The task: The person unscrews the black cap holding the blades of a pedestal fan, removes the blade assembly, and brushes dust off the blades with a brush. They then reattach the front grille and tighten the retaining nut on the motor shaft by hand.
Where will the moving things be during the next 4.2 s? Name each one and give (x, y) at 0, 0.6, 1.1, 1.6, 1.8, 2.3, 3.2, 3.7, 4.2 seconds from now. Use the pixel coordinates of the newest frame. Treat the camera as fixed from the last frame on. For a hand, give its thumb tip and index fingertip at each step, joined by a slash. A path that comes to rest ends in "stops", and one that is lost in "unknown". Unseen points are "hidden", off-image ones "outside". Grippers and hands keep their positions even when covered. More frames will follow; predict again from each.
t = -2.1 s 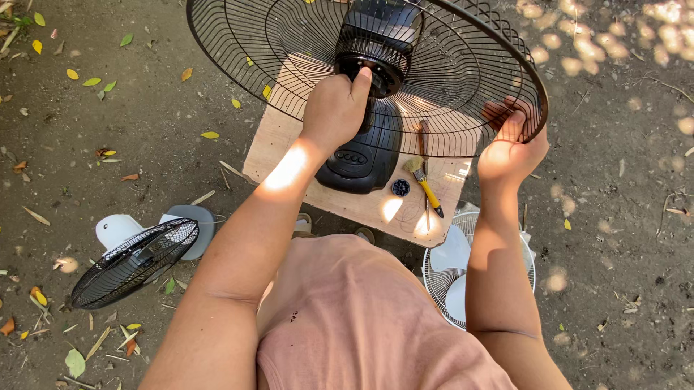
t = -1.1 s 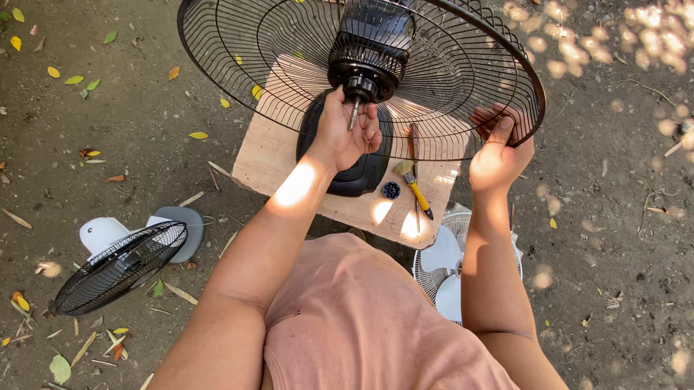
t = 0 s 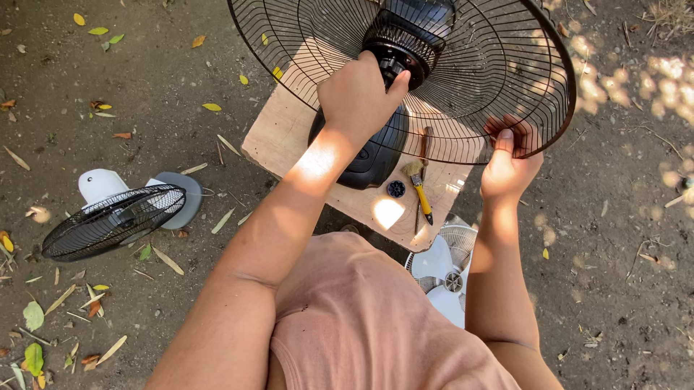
black plastic retaining nut: (388, 74) (383, 77) (388, 82) (392, 84) (398, 88) (399, 92) (390, 88) (390, 83) (391, 89)
left hand: (405, 75)/(370, 80) (393, 66)/(377, 94) (373, 69)/(394, 101) (379, 76)/(373, 89) (402, 91)/(378, 90) (403, 93)/(380, 103) (371, 78)/(388, 102) (402, 87)/(369, 89) (378, 77)/(382, 100)
right hand: (510, 130)/(506, 119) (516, 132)/(509, 122) (516, 132)/(508, 122) (518, 147)/(539, 129) (526, 152)/(519, 143) (525, 158)/(518, 151) (517, 143)/(508, 135) (526, 137)/(525, 122) (526, 137)/(521, 126)

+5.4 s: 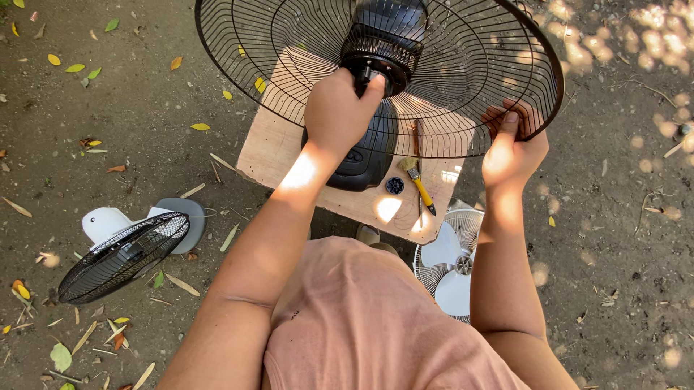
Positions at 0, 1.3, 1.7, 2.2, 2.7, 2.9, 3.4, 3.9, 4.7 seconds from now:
black plastic retaining nut: (371, 80) (371, 82) (372, 83) (377, 87) (376, 86) (378, 85) (380, 83) (389, 92) (396, 94)
left hand: (381, 80)/(356, 94) (374, 88)/(348, 85) (382, 80)/(355, 91) (369, 79)/(359, 107) (356, 78)/(373, 101) (357, 78)/(380, 100) (340, 96)/(339, 90) outside outside
right hand: (514, 112)/(506, 103) (511, 116)/(537, 100) (533, 99)/(565, 82) (539, 77)/(528, 71) (545, 74)/(531, 70) (548, 74)/(535, 71) (547, 106)/(588, 89) (407, 109)/(390, 107) (391, 90)/(404, 100)

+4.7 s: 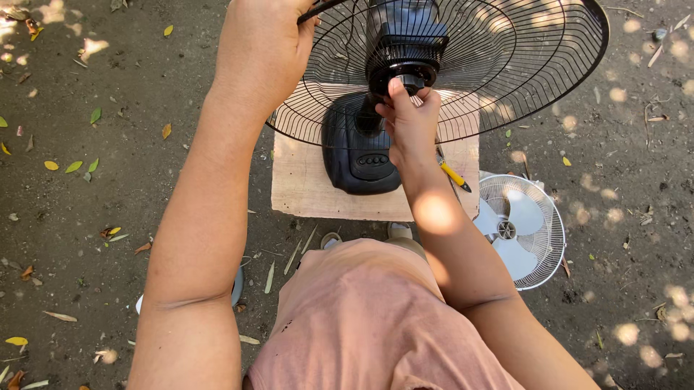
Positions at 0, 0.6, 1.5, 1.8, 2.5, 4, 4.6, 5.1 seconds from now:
black plastic retaining nut: (406, 83) (407, 87) (394, 81) (388, 75) stops
left hand: (311, 16)/(320, 1) (316, 18)/(323, 0) (398, 85)/(368, 84) (385, 67)/(364, 89) (354, 78)/(378, 90) (376, 74)/(368, 96) (361, 81)/(378, 92) (362, 84)/(380, 93)
right hand: (395, 82)/(407, 88) (385, 95)/(420, 83) (417, 85)/(391, 96) (401, 79)/(393, 91) (391, 79)/(393, 77) (396, 82)/(395, 87) (397, 80)/(396, 77) (396, 78)/(397, 72)

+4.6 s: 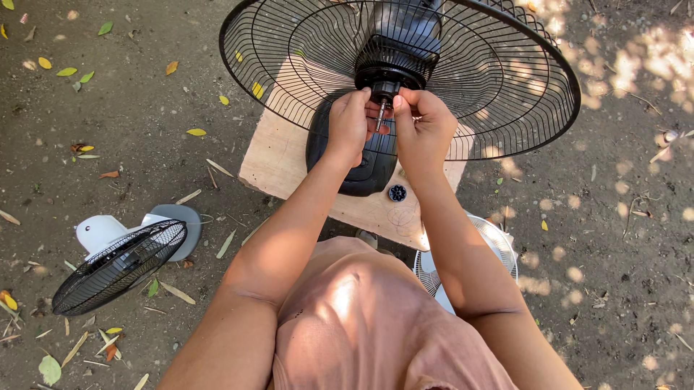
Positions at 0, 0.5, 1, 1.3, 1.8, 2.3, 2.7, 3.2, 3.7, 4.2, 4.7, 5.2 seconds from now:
black plastic retaining nut: (385, 92) (386, 91) (387, 86) (385, 87) (386, 89) (389, 91) (387, 91) (388, 90) (390, 93) (400, 100) (375, 91) (361, 85)
left hand: (365, 87)/(379, 103) (366, 90)/(381, 105) (391, 84)/(365, 86) (390, 81)/(364, 95) (368, 81)/(379, 100) (368, 88)/(384, 102) (391, 91)/(366, 92) (372, 80)/(376, 99) (369, 89)/(386, 107) (378, 101)/(374, 106) (386, 90)/(357, 97) (372, 83)/(345, 88)
right hand: (397, 98)/(398, 95) (397, 95)/(399, 90) (403, 108)/(384, 110) (404, 101)/(386, 104) (397, 110)/(402, 97) (399, 116)/(404, 96) (394, 126)/(392, 114) (393, 122)/(402, 97) (397, 122)/(403, 87) (398, 147)/(410, 129) (401, 154)/(400, 155) (475, 141)/(477, 119)

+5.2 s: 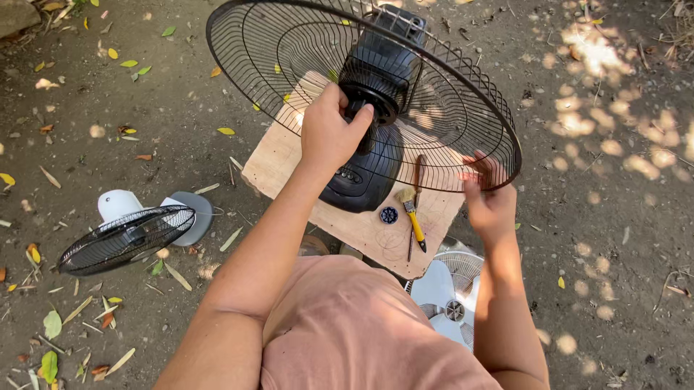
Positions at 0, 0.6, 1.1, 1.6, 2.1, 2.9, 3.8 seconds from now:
black plastic retaining nut: (360, 108) (359, 110) (362, 111) (367, 113) (370, 117) stops
left hand: (370, 109)/(345, 109) (341, 102)/(347, 111) (345, 105)/(368, 118) (381, 120)/(353, 108) (378, 113)/(359, 121) (360, 112)/(385, 127) (375, 110)/(361, 123)
right hand: (471, 180)/(477, 159) (478, 157)/(469, 149) (481, 160)/(472, 151) (515, 150)/(544, 128) (537, 118)/(522, 80) (541, 124)/(529, 86) (541, 118)/(529, 82)

